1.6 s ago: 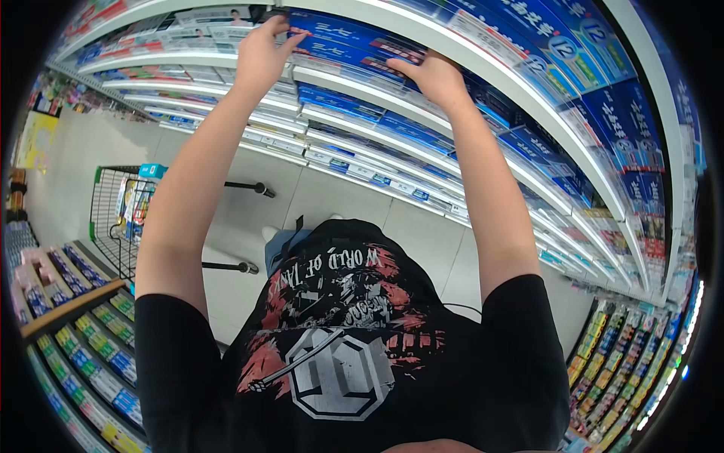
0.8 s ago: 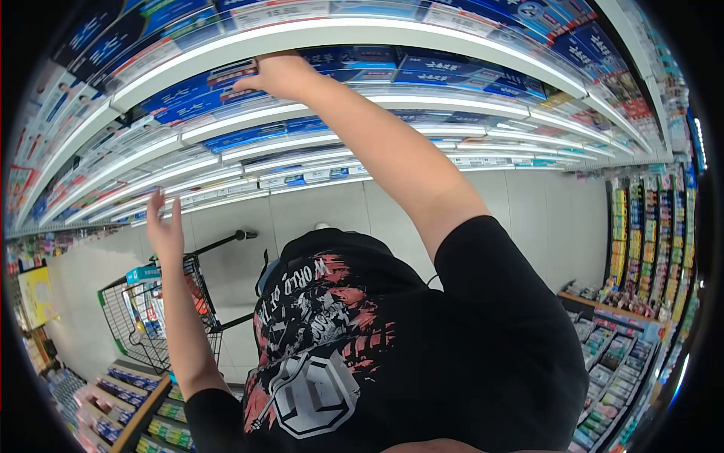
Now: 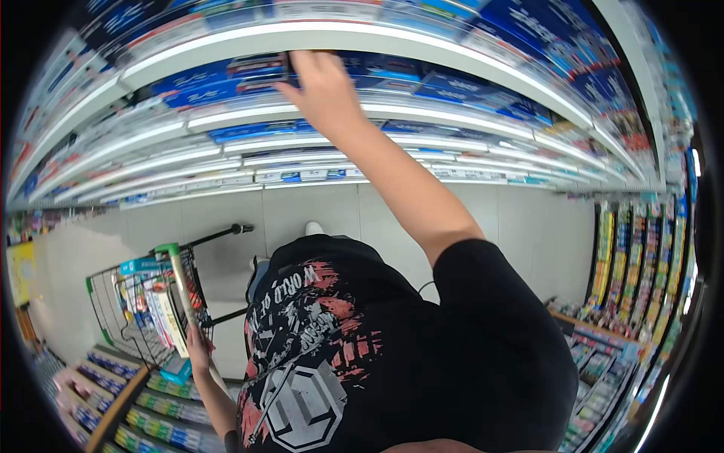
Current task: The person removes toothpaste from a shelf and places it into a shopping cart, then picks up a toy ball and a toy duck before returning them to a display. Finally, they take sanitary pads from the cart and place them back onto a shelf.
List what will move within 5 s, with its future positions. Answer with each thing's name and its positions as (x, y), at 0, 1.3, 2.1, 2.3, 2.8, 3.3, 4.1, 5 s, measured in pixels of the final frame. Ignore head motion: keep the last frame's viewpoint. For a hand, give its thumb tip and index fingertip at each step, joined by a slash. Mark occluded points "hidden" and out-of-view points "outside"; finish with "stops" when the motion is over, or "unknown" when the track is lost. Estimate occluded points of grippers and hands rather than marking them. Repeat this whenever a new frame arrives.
red and purple Colgate 360 toothpaste box: (156, 310) (187, 315) (175, 321) (184, 328) (154, 320) (93, 278) (59, 212) (50, 164)
wire shopping cart with green corners: (141, 308) (174, 307) (174, 307) (174, 307) (149, 310) (126, 305) (98, 298) (83, 296)
left hand: (191, 324)/(202, 333) (214, 331)/(186, 339) (190, 341)/(171, 342) (196, 337)/(178, 337) (206, 360)/(204, 364) (154, 341)/(157, 349) (108, 320)/(112, 331) (89, 313)/(96, 322)
right hand: (277, 87)/(287, 52) (324, 213)/(322, 210) (184, 293)/(149, 283) (189, 295)/(166, 302) (154, 296)/(138, 300) (95, 275)/(82, 268) (54, 224)/(56, 212) (39, 183)/(40, 162)

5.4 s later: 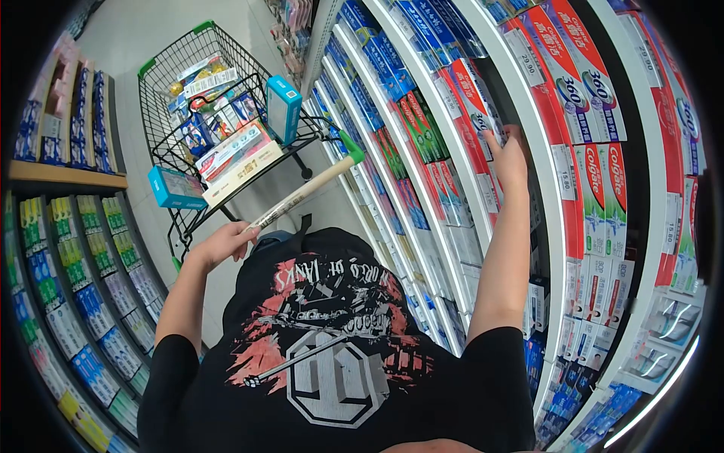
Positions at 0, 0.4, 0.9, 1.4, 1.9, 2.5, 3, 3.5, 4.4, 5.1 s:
red and teal Colgate toothpaste box: (230, 151) (230, 151) (234, 141) (345, 219) (513, 211) (524, 188) (519, 186) (519, 186) (514, 193) hidden
wire shopping cart with green corners: (213, 111) (217, 116) (217, 116) (217, 116) (216, 112) (216, 115) (206, 123) (193, 151) (178, 188) (176, 183)
left hand: (259, 229)/(253, 245) (230, 185)/(226, 182) (223, 163)/(212, 158) (335, 237)/(339, 210) (334, 193)/(326, 160) (331, 186)/(322, 175) (287, 224)/(273, 226) (198, 288)/(195, 285) (122, 328)/(117, 335) (138, 230)/(125, 232)
right hand: (488, 131)/(507, 131) (482, 155)/(497, 145) (405, 238)/(408, 232) (406, 263)/(439, 212) (513, 244)/(534, 237) (520, 218)/(541, 217) (515, 222)/(539, 214) (515, 222)/(540, 212) (438, 242)/(445, 227) (362, 204)/(366, 204)

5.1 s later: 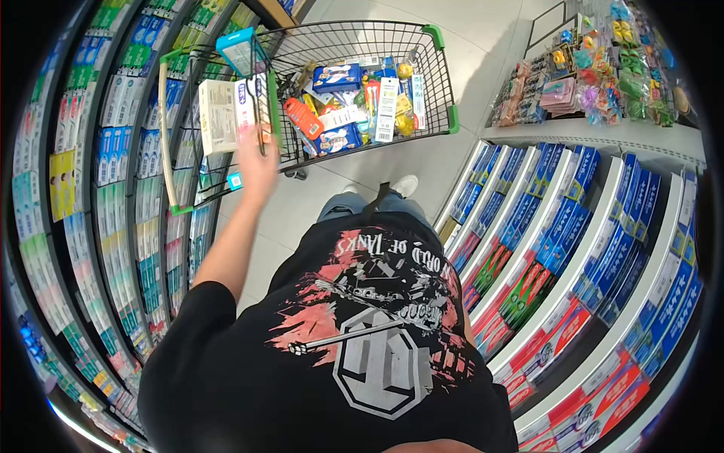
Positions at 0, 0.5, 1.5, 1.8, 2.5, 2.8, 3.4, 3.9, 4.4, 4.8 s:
white carded toothbrush pack: (387, 110) (387, 110) (387, 83) (375, 74) (354, 62) stops
bagged green toy with green header card: hidden (360, 100) (360, 100) (363, 100) (369, 98) (375, 92) (453, 94) (483, 127) (494, 152) (512, 118)
bagged yellow ball with blue header card: (404, 70) (404, 70) (404, 70) (404, 70) (404, 70) (404, 70) (404, 70) (406, 63) (404, 64) (431, 98)
left hand: (274, 139)/(261, 126) (364, 131)/(345, 135) (393, 119)/(369, 105) (370, 117)/(352, 98) (366, 103)/(359, 87) (378, 98)/(368, 87) (442, 97)/(440, 82) (418, 70)/(416, 54) (406, 57)/(389, 48) (432, 73)/(440, 71)
right hand: (438, 286)/(440, 287) (462, 218)/(464, 217) (447, 137)/(447, 133) (439, 131)/(437, 127) (406, 110)/(405, 104) (407, 104)/(411, 96) (449, 97)/(456, 91) (476, 125)/(478, 123) (483, 137)/(490, 134) (532, 112)/(513, 108)

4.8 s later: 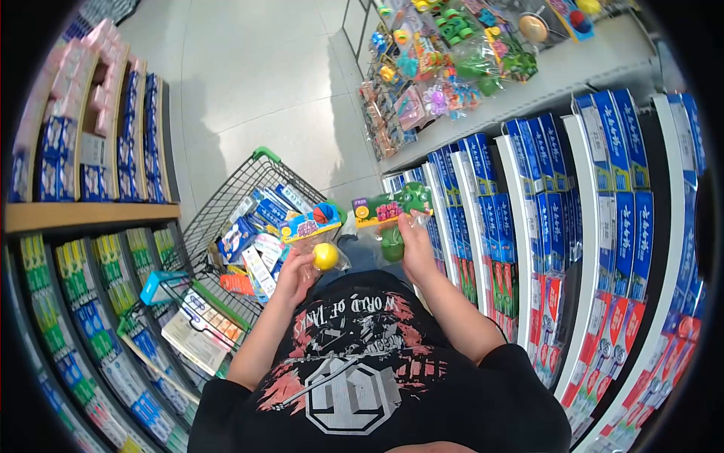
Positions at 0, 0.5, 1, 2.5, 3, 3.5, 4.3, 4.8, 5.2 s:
wire shopping cart with green corners: (240, 258) (240, 258) (240, 258) (240, 258) (240, 258) (237, 221) (228, 198) (234, 164) (233, 139)
bagged green toy with green header card: (391, 225) (449, 168) (455, 125) (484, 57) stops
bagged yellow ball with blue header card: (324, 254) (341, 190) (366, 167) (386, 159) (399, 154) (425, 133) (460, 116) (477, 96) (450, 77)
left hand: (311, 255)/(312, 234) (329, 160)/(344, 159) (355, 125)/(367, 119) (364, 127)/(375, 132) (360, 130)/(368, 127) (285, 241)/(274, 231) (279, 199)/(266, 189) (291, 158)/(276, 149) (299, 133)/(292, 123)
right hand: (403, 217)/(386, 222) (467, 159)/(449, 152) (469, 128)/(467, 116) (462, 120)/(471, 106) (430, 129)/(424, 114) (454, 112)/(452, 99) (500, 101)/(486, 84) (487, 96)/(494, 68) (451, 66)/(467, 47)

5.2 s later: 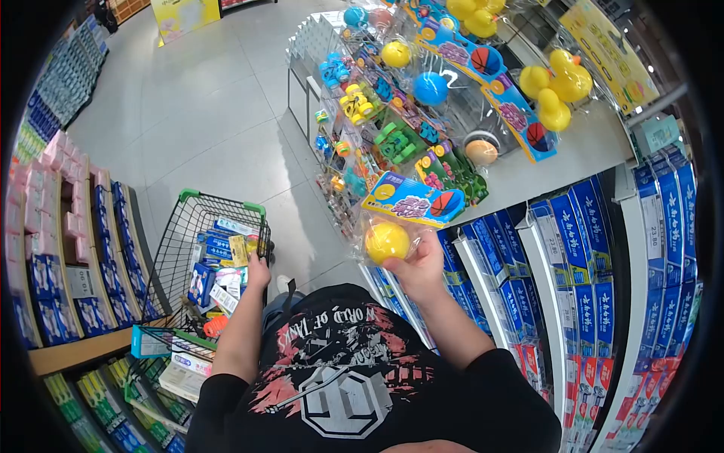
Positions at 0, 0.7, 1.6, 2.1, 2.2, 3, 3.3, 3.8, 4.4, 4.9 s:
wire shopping cart with green corners: (206, 289) (205, 245) (207, 235) (199, 223) stops
bagged yellow ball with blue header card: (388, 239) (358, 172) (347, 243) (355, 245) (362, 253) (379, 262) (390, 270) (450, 269) (470, 271) (478, 277)
left hand: (264, 259)/(255, 248) (257, 252)/(254, 250) (252, 252)/(243, 246) (389, 70)/(375, 66) (407, 63)/(384, 60) (398, 56)/(393, 58) (396, 67)/(368, 57) (485, 175)/(460, 121) (476, 171)/(473, 132) (481, 164)/(477, 140)
right hand: (382, 262)/(400, 213) (345, 187)/(373, 157) (338, 255)/(355, 232) (346, 259)/(363, 228) (354, 266)/(371, 234) (373, 274)/(389, 243) (379, 287)/(402, 252) (449, 283)/(459, 252) (487, 285)/(479, 246) (504, 291)/(470, 241)

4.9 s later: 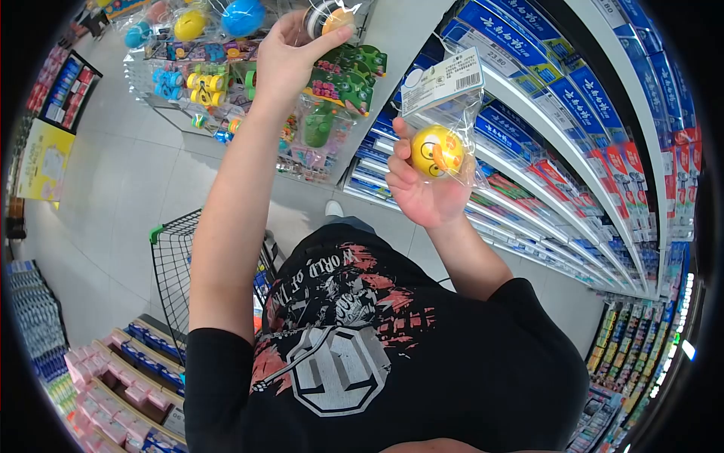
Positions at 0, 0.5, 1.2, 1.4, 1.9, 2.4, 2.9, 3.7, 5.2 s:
bagged yellow ball with blue header card: (437, 151) (449, 156) (387, 174) (375, 181) (373, 180) (356, 194) (317, 230) (328, 244) (310, 253)
left hand: (347, 35)/(326, 17) (351, 33)/(328, 18) (351, 36)/(321, 17) (357, 41)/(321, 21) (316, 56)/(259, 29) (263, 165)/(261, 151) (316, 260)/(296, 218) (316, 271)/(297, 236) (308, 248)/(303, 240)
right hand: (477, 146)/(399, 121) (472, 151)/(417, 133) (423, 186)/(363, 155) (407, 196)/(354, 159) (399, 197)/(355, 157) (362, 219)/(351, 169) (338, 263)/(317, 199) (365, 275)/(338, 220) (324, 247)/(320, 233)

